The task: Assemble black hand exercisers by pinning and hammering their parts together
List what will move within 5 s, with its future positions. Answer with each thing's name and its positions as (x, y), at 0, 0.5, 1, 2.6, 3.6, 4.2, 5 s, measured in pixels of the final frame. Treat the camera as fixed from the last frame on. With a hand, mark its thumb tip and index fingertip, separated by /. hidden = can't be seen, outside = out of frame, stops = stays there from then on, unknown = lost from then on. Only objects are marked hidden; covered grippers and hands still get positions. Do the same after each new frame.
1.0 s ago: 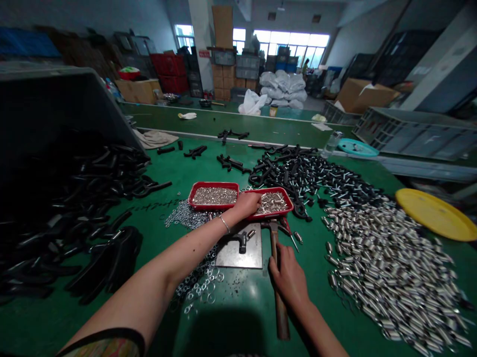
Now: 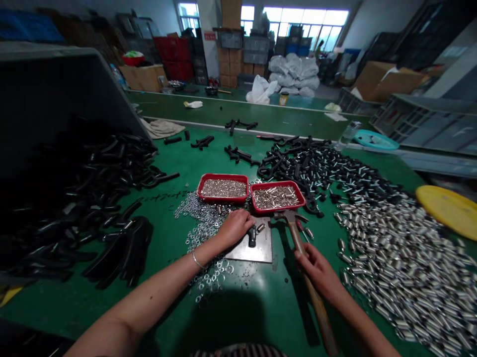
claw hammer with wooden handle: (308, 275) (302, 252) (302, 251) (299, 274) stops
black hand exerciser body: (251, 235) (251, 236) (253, 238) (239, 247) (247, 254) (252, 260) (245, 245)
black exerciser lever handle: hidden hidden hidden (272, 290) (261, 283) (260, 286) hidden
left hand: (254, 221)/(250, 224) (260, 246)/(258, 215) (256, 250)/(254, 218) (239, 248)/(243, 251) (250, 244)/(248, 253) (255, 253)/(251, 253) (254, 232)/(247, 226)
right hand: (296, 253)/(295, 255) (300, 260)/(295, 233) (292, 252)/(289, 235) (276, 257)/(269, 262) (263, 248)/(266, 256) (262, 252)/(266, 261) (275, 208)/(274, 210)

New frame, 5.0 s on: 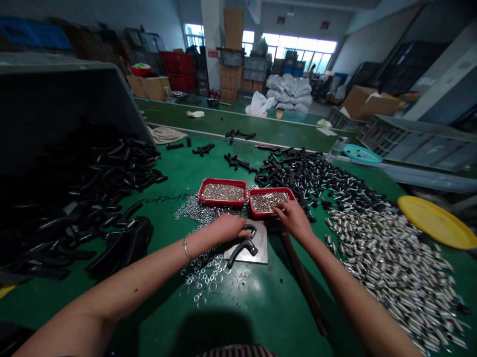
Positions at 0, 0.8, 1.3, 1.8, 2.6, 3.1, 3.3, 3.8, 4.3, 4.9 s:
claw hammer with wooden handle: (300, 272) (300, 272) (300, 272) (300, 272) (296, 264) (273, 237) (273, 244) (278, 256) stops
red-handled screwdriver: (296, 227) (296, 227) (296, 227) (296, 227) (296, 227) (296, 227) (296, 227) (297, 229) (295, 218) (259, 220)
left hand: (252, 231)/(246, 226) (262, 199)/(260, 201) (261, 201)/(264, 199) (246, 216)/(247, 217) (244, 229)/(243, 232) (245, 244)/(241, 217) (245, 243)/(241, 217) (241, 239)/(241, 230) (243, 241)/(243, 228) (245, 243)/(244, 230)
right hand: (272, 209)/(271, 211) (267, 198)/(266, 200) (273, 217)/(272, 215) (259, 222)/(259, 227) (289, 249)/(288, 244) (277, 246)/(269, 224) (276, 252)/(268, 235) (303, 238)/(303, 235) (288, 219)/(289, 220) (254, 223)/(256, 222)

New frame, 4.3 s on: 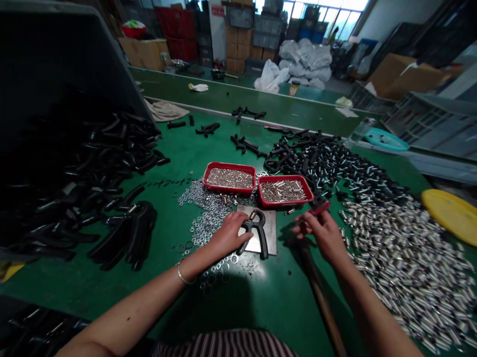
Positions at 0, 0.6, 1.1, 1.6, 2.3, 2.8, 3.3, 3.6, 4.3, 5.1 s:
claw hammer with wooden handle: (315, 286) (315, 286) (315, 286) (315, 286) (315, 286) (315, 286) (315, 286) (315, 286) (315, 286) (330, 303)
red-handled screwdriver: (312, 214) (270, 213) (285, 205) (303, 215) (323, 226) stops
black hand exerciser body: (255, 231) (253, 234) (254, 234) (253, 235) (253, 235) (253, 235) (250, 235) (250, 235) (254, 241) (256, 241)
left hand: (250, 233)/(251, 220) (252, 236)/(252, 222) (251, 237)/(251, 223) (216, 173)/(217, 175) (220, 173)/(222, 175) (228, 205)/(229, 204) (235, 221)/(235, 221) (236, 222)/(236, 224) (257, 231)/(254, 232) (250, 231)/(255, 228)
right hand: (303, 214)/(303, 215) (264, 216)/(266, 215) (288, 201)/(276, 202) (281, 200)/(279, 203) (239, 180)/(238, 180) (264, 200)/(265, 202) (259, 225)/(260, 228) (256, 226)/(256, 228) (259, 236)/(256, 234) (311, 278)/(309, 281)

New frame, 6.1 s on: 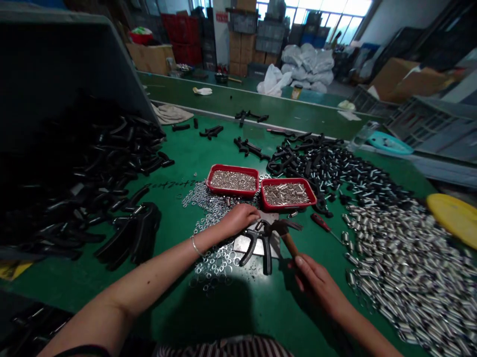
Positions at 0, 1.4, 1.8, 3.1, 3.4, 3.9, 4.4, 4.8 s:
claw hammer with wooden handle: (300, 265) (299, 247) (299, 256) (306, 260) stops
stack of black hand exercisers: (132, 235) (132, 235) (132, 235) (131, 234) (121, 233) (144, 267) (158, 266) outside
left hand: (258, 216)/(260, 219) (258, 247)/(261, 241) (256, 244)/(251, 240) (115, 220)/(138, 232) (108, 253)/(126, 236) (152, 300)/(160, 279) (165, 285)/(171, 272) outside
right hand: (297, 256)/(292, 270) (291, 239)/(290, 246) (293, 254)/(290, 257) (124, 216)/(132, 223) (110, 255)/(124, 221) (131, 229)/(117, 247) (125, 238)/(124, 250) outside

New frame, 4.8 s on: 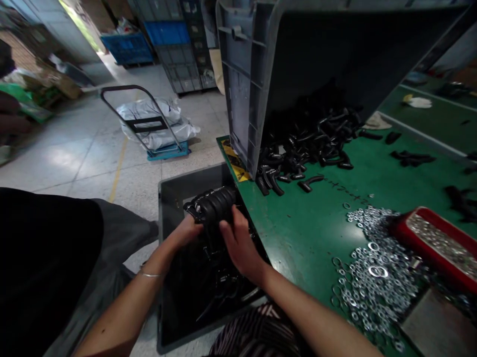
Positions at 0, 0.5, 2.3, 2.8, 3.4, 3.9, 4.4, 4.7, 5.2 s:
stack of black hand exercisers: (212, 210) (229, 216) hidden hidden hidden hidden hidden hidden hidden
black hand exerciser body: hidden hidden (311, 181) (324, 200) (321, 199) (321, 199) (321, 199) (321, 199) (319, 195)
right hand: (225, 223)/(231, 205) (233, 227)/(234, 213) outside/(300, 340) (448, 282)/(435, 273) outside outside outside outside outside

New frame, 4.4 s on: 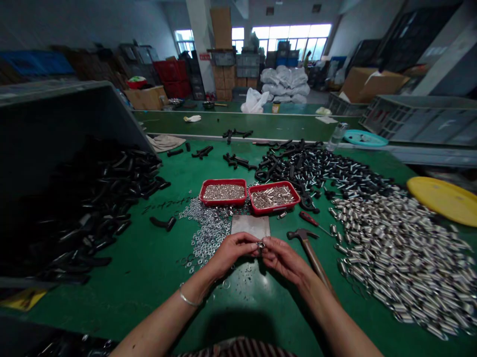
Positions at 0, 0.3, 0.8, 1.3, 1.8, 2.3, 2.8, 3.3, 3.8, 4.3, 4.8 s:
red-handled screwdriver: (315, 223) (315, 223) (315, 223) (315, 223) (315, 223) (315, 223) (315, 223) (315, 223) (315, 223) (314, 221) (288, 221)
black hand exerciser body: (163, 223) (163, 223) (157, 222) (234, 241) (249, 243) (249, 262) (229, 230) (239, 227) (246, 232) (247, 240) (251, 239)
metal spring with adjuster: (261, 245) (258, 244) (265, 233) (263, 234) (263, 232) (254, 235) (220, 216) (230, 214) (242, 218) stops
left hand: (258, 247)/(260, 243) (255, 246)/(258, 242) (169, 229)/(181, 215) (230, 230)/(235, 224) (253, 230)/(252, 225) (261, 242)/(265, 244) (228, 219)/(230, 224) (237, 215)/(239, 217) (252, 220)/(253, 221) (253, 218)/(250, 223) (250, 212)/(251, 218)
right hand: (265, 241)/(264, 245) (261, 241)/(257, 243) (270, 232)/(269, 227) (266, 229)/(270, 228) (269, 229)/(272, 227) (257, 226)/(255, 230) (244, 214)/(245, 218) (249, 225)/(249, 220) (253, 236)/(254, 233) (315, 212)/(313, 208) (293, 224)/(293, 217)

